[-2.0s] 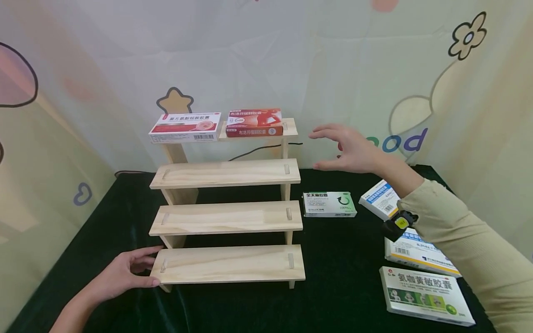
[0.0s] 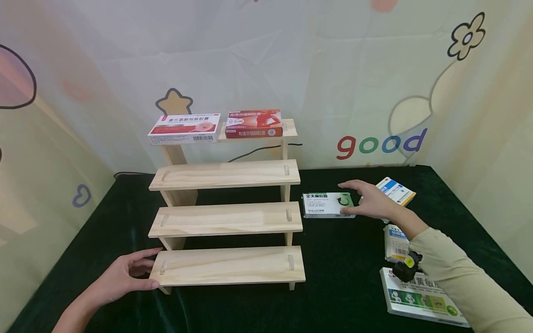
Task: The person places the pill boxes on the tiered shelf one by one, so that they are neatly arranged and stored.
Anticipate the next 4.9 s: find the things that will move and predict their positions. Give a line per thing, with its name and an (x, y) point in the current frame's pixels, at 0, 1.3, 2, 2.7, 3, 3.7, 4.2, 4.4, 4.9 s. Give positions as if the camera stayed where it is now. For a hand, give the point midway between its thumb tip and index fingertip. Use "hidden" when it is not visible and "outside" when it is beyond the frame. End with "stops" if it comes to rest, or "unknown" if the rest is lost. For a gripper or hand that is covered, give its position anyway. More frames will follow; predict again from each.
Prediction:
white pill box with green ring logo: (329, 205) (328, 205) (328, 205) (331, 200) (332, 198) (337, 183) (337, 171) (336, 166) (328, 160)
right hand: (337, 196) (333, 204) (333, 204) (338, 199) (339, 197) (344, 185) (345, 172) (344, 168) (336, 162)

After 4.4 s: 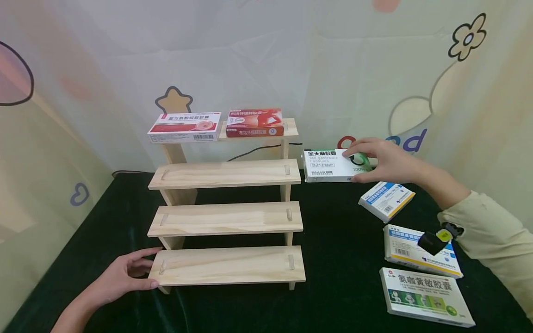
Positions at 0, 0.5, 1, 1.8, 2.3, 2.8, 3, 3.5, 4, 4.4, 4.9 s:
white pill box with green ring logo: (337, 166) (329, 160) (313, 161) (282, 163) (269, 166) (250, 172) (241, 173) (221, 172) (205, 173) (195, 173) (187, 172)
right hand: (345, 168) (337, 162) (322, 164) (294, 167) (281, 169) (263, 174) (256, 175) (238, 174) (224, 174) (215, 176) (208, 175)

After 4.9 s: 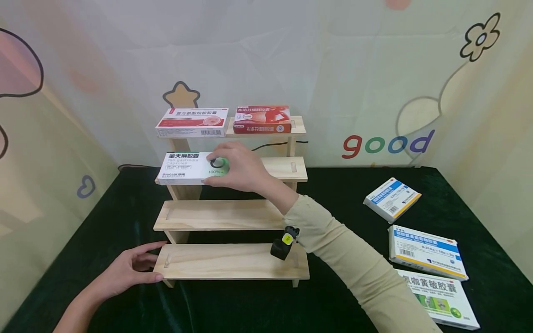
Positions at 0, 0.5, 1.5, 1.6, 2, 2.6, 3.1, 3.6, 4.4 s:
right hand: (214, 171) (211, 172) (207, 170) (209, 171) (226, 177) (276, 187) (326, 202) (359, 226) (407, 269)

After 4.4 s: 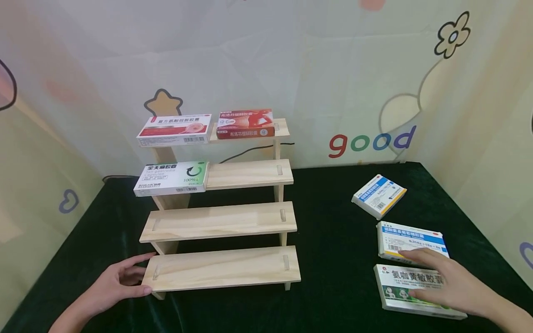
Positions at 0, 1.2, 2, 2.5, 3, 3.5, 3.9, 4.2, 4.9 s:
white pill box with green picture stripe: (414, 290) (414, 290) (404, 278) (388, 259) (365, 241) (353, 221) (340, 205) (331, 194) (314, 181)
right hand: (396, 264) (398, 283) (390, 269) (375, 253) (355, 235) (346, 219) (334, 204) (327, 194) (309, 181)

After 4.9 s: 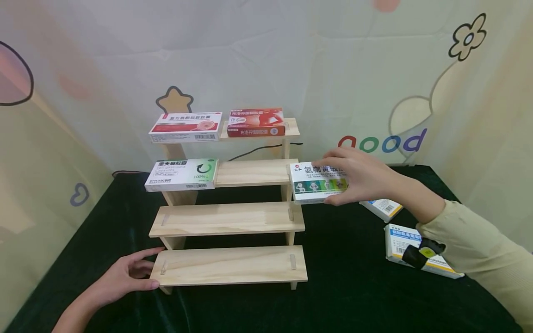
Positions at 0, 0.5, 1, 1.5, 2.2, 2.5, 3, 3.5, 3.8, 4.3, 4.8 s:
white pill box with green picture stripe: (326, 181) (304, 174) (285, 170) (274, 169) (261, 169) (258, 168) stops
right hand: (318, 181) (297, 175) (281, 171) (272, 171) (259, 171) (256, 170) (255, 171) (255, 171) (255, 171) (253, 171) (262, 170)

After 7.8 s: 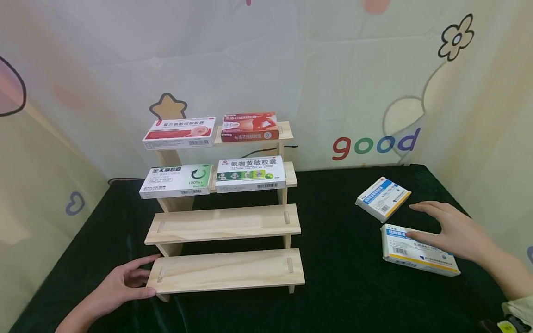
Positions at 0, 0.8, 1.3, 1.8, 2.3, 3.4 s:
right hand: (402, 217) (408, 237) (413, 244) stops

